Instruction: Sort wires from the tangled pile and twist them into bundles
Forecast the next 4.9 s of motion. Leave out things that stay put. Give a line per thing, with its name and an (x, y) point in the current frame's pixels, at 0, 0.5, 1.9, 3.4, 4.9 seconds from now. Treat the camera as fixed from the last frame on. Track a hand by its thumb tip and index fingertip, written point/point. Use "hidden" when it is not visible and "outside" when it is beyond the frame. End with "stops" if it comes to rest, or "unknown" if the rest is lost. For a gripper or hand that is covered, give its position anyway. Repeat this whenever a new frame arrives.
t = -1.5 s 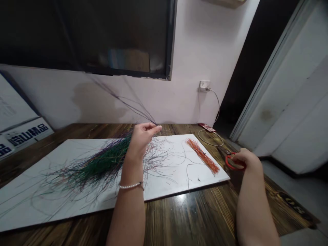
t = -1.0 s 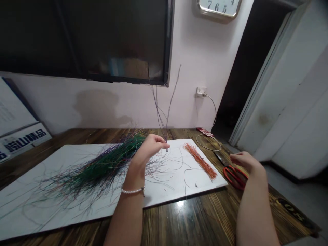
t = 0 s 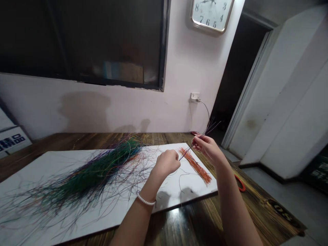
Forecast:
small bunch of purple wires: (197, 140) (199, 138) (202, 136) (205, 135) (132, 125)
left hand: (175, 166)/(177, 168) (178, 165)/(175, 166) (190, 147)/(195, 141) (191, 144)/(191, 151) (131, 130)/(133, 136)
right hand: (194, 137)/(195, 141) (199, 135)/(200, 136) (191, 142)/(192, 141) (197, 136)/(196, 134) (160, 159)/(155, 155)

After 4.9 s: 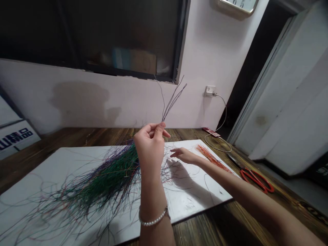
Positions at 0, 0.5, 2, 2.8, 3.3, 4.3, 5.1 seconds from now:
small bunch of purple wires: (165, 116) (167, 118) (182, 124) (229, 126) (234, 127) (238, 130) (251, 136)
left hand: (165, 123)/(165, 129) (168, 123)/(167, 130) (183, 128)/(182, 134) (222, 133)/(220, 139) (224, 133)/(223, 144) (231, 133)/(224, 144) (246, 138)/(237, 149)
right hand: (178, 154)/(172, 151) (177, 157)/(177, 155) (194, 149)/(198, 145) (226, 135)/(237, 137) (228, 136)/(228, 137) (229, 136)/(228, 140) (247, 138)/(249, 141)

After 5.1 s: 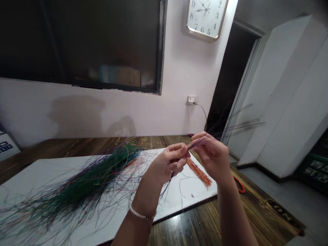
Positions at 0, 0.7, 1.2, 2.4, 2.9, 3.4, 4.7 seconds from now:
left hand: (189, 147)/(185, 156) (188, 145)/(186, 153) (190, 146)/(187, 156) (189, 146)/(186, 147) (188, 145)/(189, 146) (184, 144)/(187, 145) (194, 148)/(194, 152)
right hand: (193, 146)/(190, 149) (189, 142)/(186, 143) (191, 143)/(190, 144) (190, 141)/(188, 143) (191, 140)/(190, 142) (190, 140)/(190, 143) (193, 142)/(193, 144)

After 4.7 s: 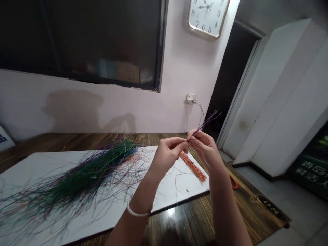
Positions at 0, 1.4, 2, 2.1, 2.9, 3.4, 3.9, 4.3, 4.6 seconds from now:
left hand: (190, 144)/(190, 148) (191, 143)/(195, 150) (182, 143)/(190, 140) (183, 143)/(191, 142) (187, 143)/(191, 143) (187, 143)/(189, 143) (190, 140)/(187, 150) (185, 134)/(189, 146) (186, 141)/(187, 151)

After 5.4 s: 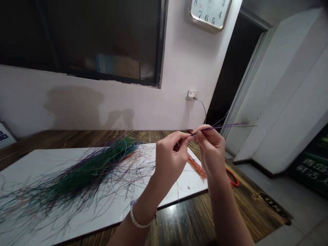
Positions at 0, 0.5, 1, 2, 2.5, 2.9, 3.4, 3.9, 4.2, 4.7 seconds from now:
small bunch of purple wires: (199, 131) (206, 136) (202, 134) (202, 136) (193, 131) (195, 134) (203, 137) (208, 141) (208, 140) (203, 131)
left hand: (192, 139)/(194, 142) (196, 151)/(195, 157) (197, 146)/(195, 148) (199, 142)/(196, 152) (184, 138)/(189, 139) (184, 140)/(190, 140) (195, 142)/(196, 152) (198, 146)/(196, 158) (199, 147)/(199, 157) (193, 142)/(193, 133)
right hand: (196, 133)/(195, 134) (199, 140)/(197, 147) (203, 131)/(202, 135) (201, 134)/(200, 140) (199, 131)/(195, 135) (195, 137)/(193, 135) (199, 141)/(199, 140) (201, 144)/(200, 144) (204, 143)/(203, 143) (200, 131)/(201, 137)

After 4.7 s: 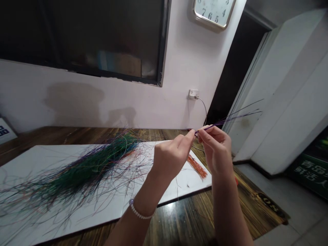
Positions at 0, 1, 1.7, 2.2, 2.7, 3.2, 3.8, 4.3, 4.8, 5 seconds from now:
small bunch of purple wires: (203, 130) (214, 137) (209, 136) (209, 131) (214, 132) (208, 132) (208, 135) (208, 134) (212, 136) (213, 136)
left hand: (194, 141)/(194, 132) (194, 144)/(201, 144) (197, 145)/(199, 149) (199, 143)/(201, 142) (199, 146)/(203, 149) (203, 143)/(205, 148) (201, 144)/(208, 142) (202, 143)/(208, 144) (205, 144)/(204, 152) (208, 146)/(204, 154)
right hand: (200, 130)/(202, 136) (204, 140)/(209, 139) (208, 138)/(209, 135) (204, 134)/(205, 133) (206, 133)/(209, 136) (207, 132)/(202, 127) (202, 137)/(199, 127) (202, 137)/(200, 126) (214, 134)/(210, 128) (212, 136)/(211, 130)

